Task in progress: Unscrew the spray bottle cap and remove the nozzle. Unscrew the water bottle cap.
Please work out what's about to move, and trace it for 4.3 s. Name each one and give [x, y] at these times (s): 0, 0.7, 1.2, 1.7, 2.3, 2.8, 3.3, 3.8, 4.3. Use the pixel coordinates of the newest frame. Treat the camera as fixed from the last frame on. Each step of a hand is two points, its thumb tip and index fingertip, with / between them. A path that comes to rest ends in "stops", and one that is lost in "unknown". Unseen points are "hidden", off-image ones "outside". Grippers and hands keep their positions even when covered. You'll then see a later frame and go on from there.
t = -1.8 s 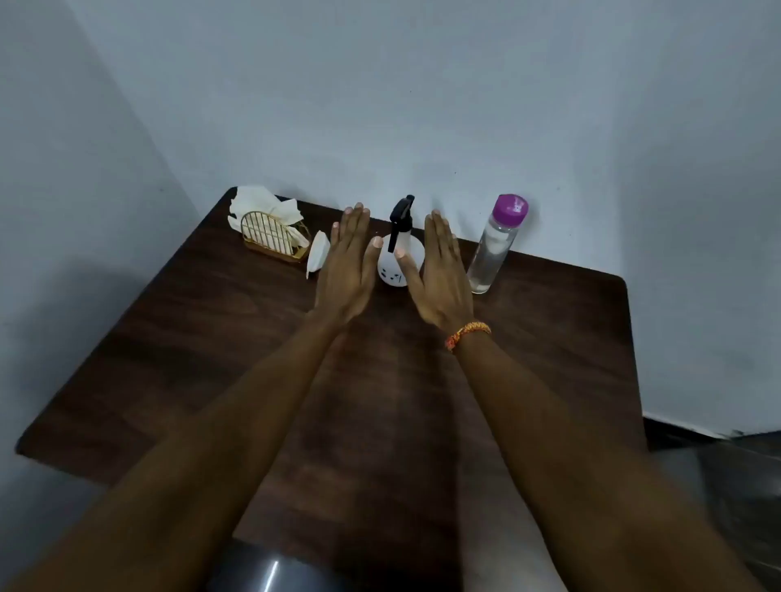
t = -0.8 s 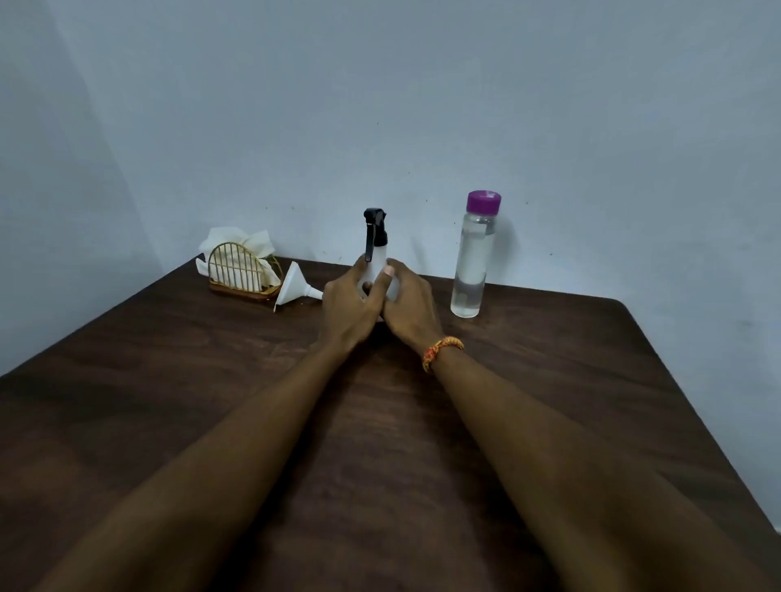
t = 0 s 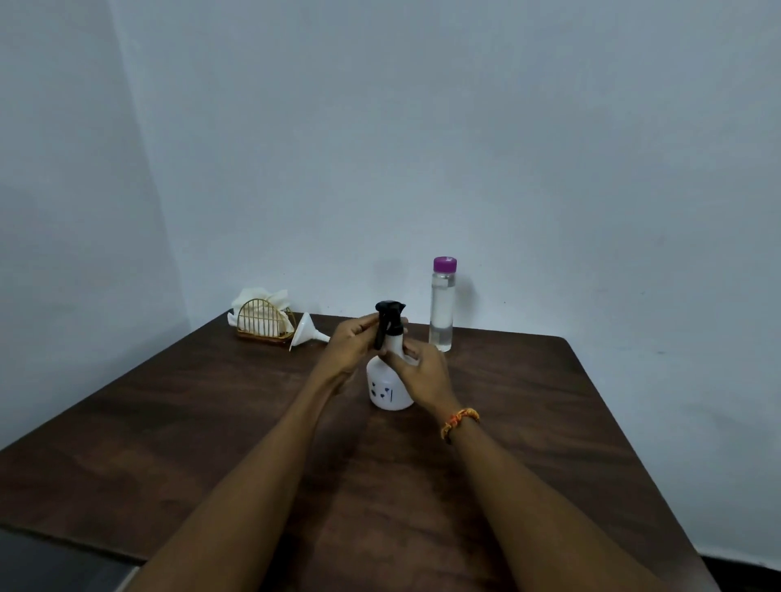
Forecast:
black spray nozzle with tube: [389, 317] [410, 306] [408, 307] [374, 268] [262, 233] [343, 351] [344, 360] [333, 363] [333, 363]
clear water bottle: [442, 310] [442, 310] [442, 310] [442, 310] [442, 310] [442, 310] [442, 310] [443, 308] [458, 324]
purple bottle cap: [445, 264] [445, 264] [445, 264] [445, 264] [445, 264] [445, 264] [445, 264] [446, 265] [463, 276]
left hand: [386, 325]/[399, 319] [406, 331]/[406, 316] [398, 331]/[402, 315] [384, 295]/[372, 283] [282, 261]/[267, 252] [346, 363]/[332, 359] [355, 379]/[325, 363] [366, 310]/[373, 314] [351, 300]/[362, 300]
right hand: [382, 349]/[390, 363] [397, 344]/[395, 351] [395, 343]/[394, 346] [391, 344]/[395, 345] [392, 346]/[397, 345] [392, 348]/[397, 349] [418, 330]/[440, 312] [424, 307]/[446, 299] [439, 326]/[453, 315]

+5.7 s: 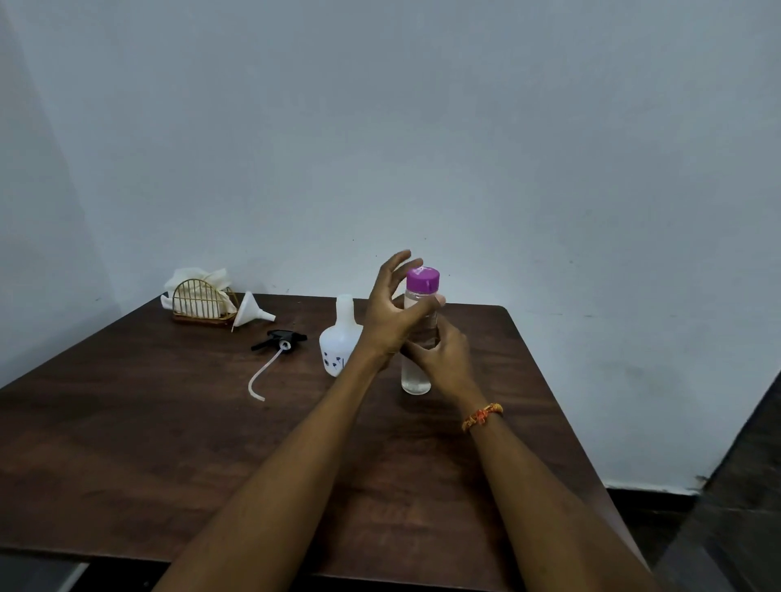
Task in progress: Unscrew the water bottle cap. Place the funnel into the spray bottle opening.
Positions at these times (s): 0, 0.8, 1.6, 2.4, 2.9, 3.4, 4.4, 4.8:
clear water bottle: [419, 341] [419, 339] [423, 339] [449, 330] [457, 330] [454, 329] stops
purple bottle cap: [423, 280] [423, 277] [428, 278] [399, 310] [422, 368] [407, 372] stops
white plastic funnel: [251, 310] [251, 310] [251, 310] [251, 310] [251, 310] [251, 310] [252, 305] [272, 274]
left hand: [436, 300]/[415, 265] [437, 282]/[410, 264] [418, 286]/[418, 265] [414, 310]/[397, 303] [430, 374]/[408, 356] [301, 244]/[299, 266] [236, 323]/[242, 317] [254, 288]/[258, 288]
right hand: [397, 341]/[410, 321] [394, 340]/[412, 319] [396, 339]/[414, 323] [424, 333]/[443, 328] [432, 332]/[452, 330] [428, 332]/[451, 320] [358, 345]/[357, 345] [352, 355]/[350, 350]

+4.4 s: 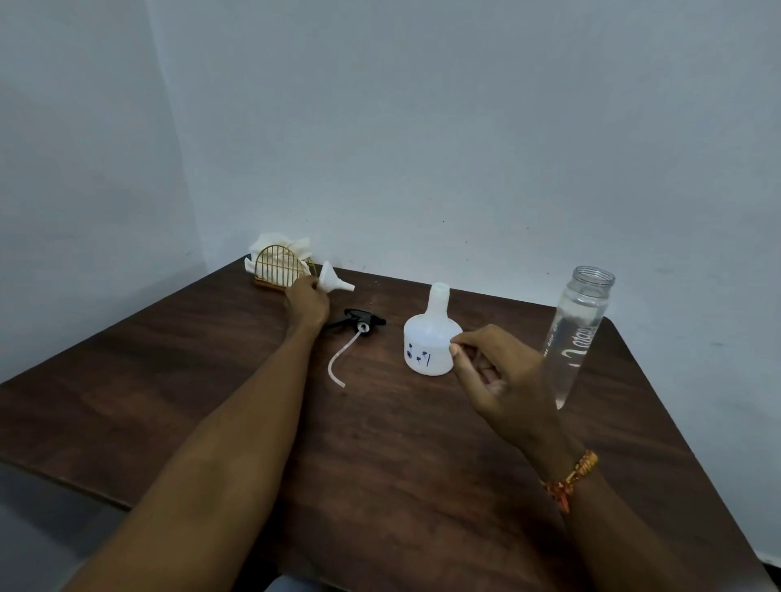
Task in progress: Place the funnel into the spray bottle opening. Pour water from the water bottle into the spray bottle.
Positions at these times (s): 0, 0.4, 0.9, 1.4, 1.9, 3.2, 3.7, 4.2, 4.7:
clear water bottle: [574, 336] [574, 336] [574, 336] [574, 336] [574, 336] [574, 336] [561, 288] [526, 261] [531, 264]
white plastic funnel: [332, 280] [362, 250] [454, 258] [460, 239] [448, 250] [445, 262] stops
left hand: [316, 296]/[321, 290] [342, 263]/[346, 263] [417, 268]/[427, 262] [438, 244]/[452, 222] [423, 253]/[435, 233] [446, 296]/[414, 272] [449, 289]/[443, 274] [445, 283]/[439, 277] [443, 285]/[438, 279]
right hand: [461, 346]/[460, 346] [447, 354]/[445, 349] [460, 291]/[492, 231] [466, 257]/[475, 240] [463, 266]/[461, 244] [533, 330]/[616, 307] [537, 308]/[561, 277] [525, 291]/[536, 239] [538, 288]/[534, 235]

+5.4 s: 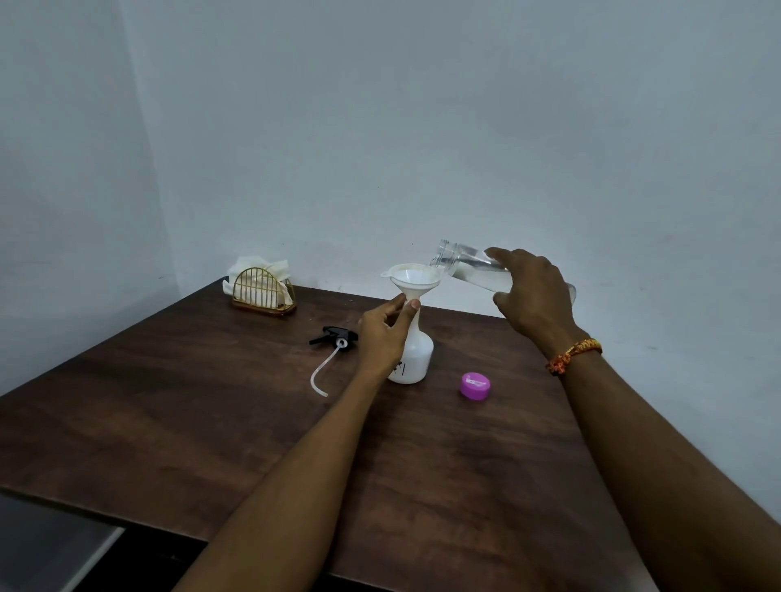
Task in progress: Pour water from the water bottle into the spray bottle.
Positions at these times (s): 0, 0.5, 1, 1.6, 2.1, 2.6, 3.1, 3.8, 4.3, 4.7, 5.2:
clear water bottle: [494, 273] [499, 266] [503, 263] [508, 260] [509, 258] [510, 253] [510, 251] [510, 251] [510, 250] [512, 248] [513, 243]
right hand: [504, 293]/[494, 248] [509, 285]/[496, 241] [514, 283]/[497, 240] [519, 280]/[499, 235] [518, 277]/[501, 232] [519, 269]/[500, 225] [520, 268]/[497, 225] [521, 266]/[498, 224] [523, 264]/[497, 222] [524, 260]/[498, 219] [527, 256]/[499, 215]

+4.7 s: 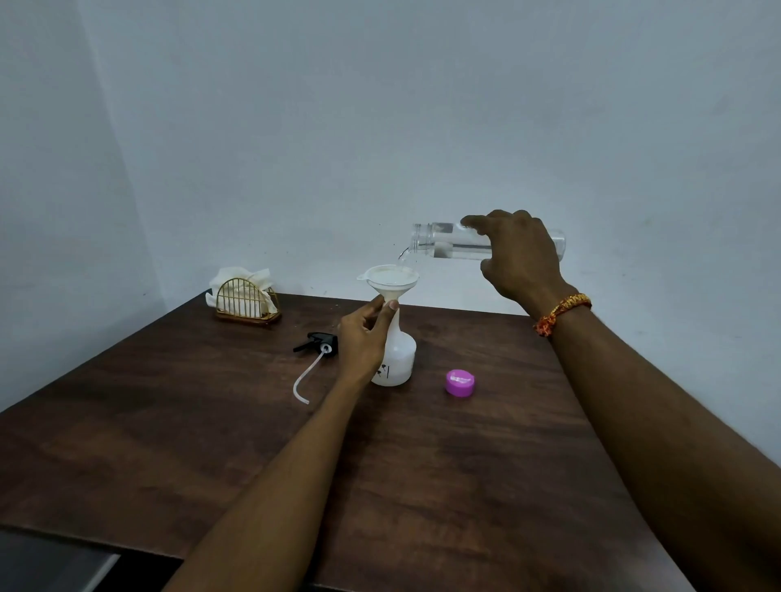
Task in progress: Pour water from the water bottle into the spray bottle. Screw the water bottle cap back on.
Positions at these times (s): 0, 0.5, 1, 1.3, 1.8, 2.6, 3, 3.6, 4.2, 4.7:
clear water bottle: [483, 243] [485, 238] [484, 239] [482, 240] [482, 242] [467, 264] [462, 288] [498, 328] [481, 344] [484, 351]
purple bottle cap: [460, 383] [460, 383] [460, 383] [460, 383] [460, 383] [460, 383] [460, 383] [468, 384] [471, 282] [493, 288]
left hand: [394, 304]/[388, 296] [393, 305]/[389, 301] [394, 306]/[390, 302] [394, 304]/[388, 300] [394, 304]/[382, 297] [382, 317]/[361, 296] [403, 327]/[401, 322] [481, 393]/[475, 376] [480, 290]/[464, 270] [498, 295]/[499, 274]
right hand: [497, 255]/[469, 215] [500, 251]/[469, 211] [498, 251]/[469, 212] [496, 252]/[466, 213] [495, 253]/[467, 215] [483, 279]/[459, 237] [445, 308]/[467, 270] [478, 344]/[504, 312] [466, 361]/[481, 326] [467, 358]/[482, 326]

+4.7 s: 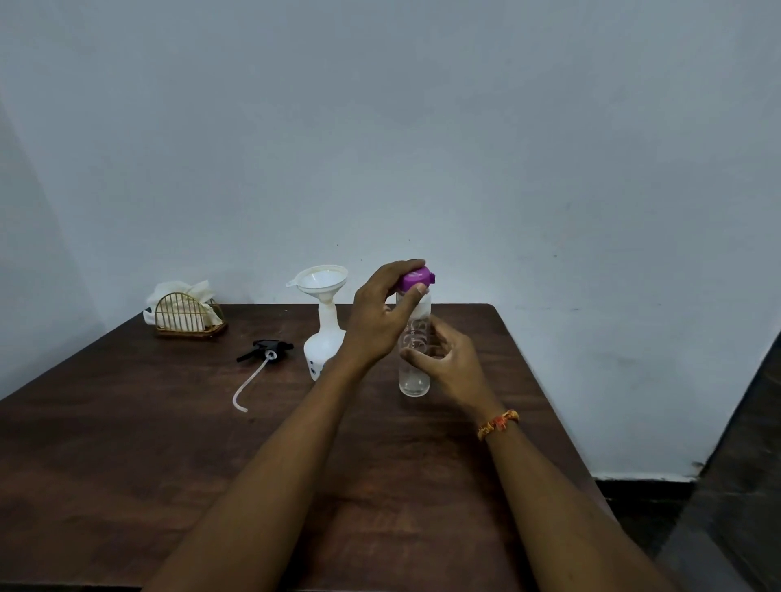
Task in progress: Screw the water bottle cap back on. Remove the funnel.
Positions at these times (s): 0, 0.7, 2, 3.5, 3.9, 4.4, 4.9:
clear water bottle: [415, 341] [414, 341] [413, 340] [419, 292] stops
purple bottle cap: [417, 280] [415, 283] [417, 278] [419, 244] stops
left hand: [419, 285]/[420, 265] [405, 270]/[398, 257] [402, 289]/[411, 282] [409, 337]/[401, 318] [378, 334]/[380, 346] [308, 318]/[300, 300] [306, 306]/[314, 282]
right hand: [400, 349]/[415, 316] [403, 350]/[410, 318] [404, 346]/[410, 318] [416, 338]/[440, 322] [395, 364]/[413, 350] [336, 288]/[343, 257] [332, 282]/[325, 268]

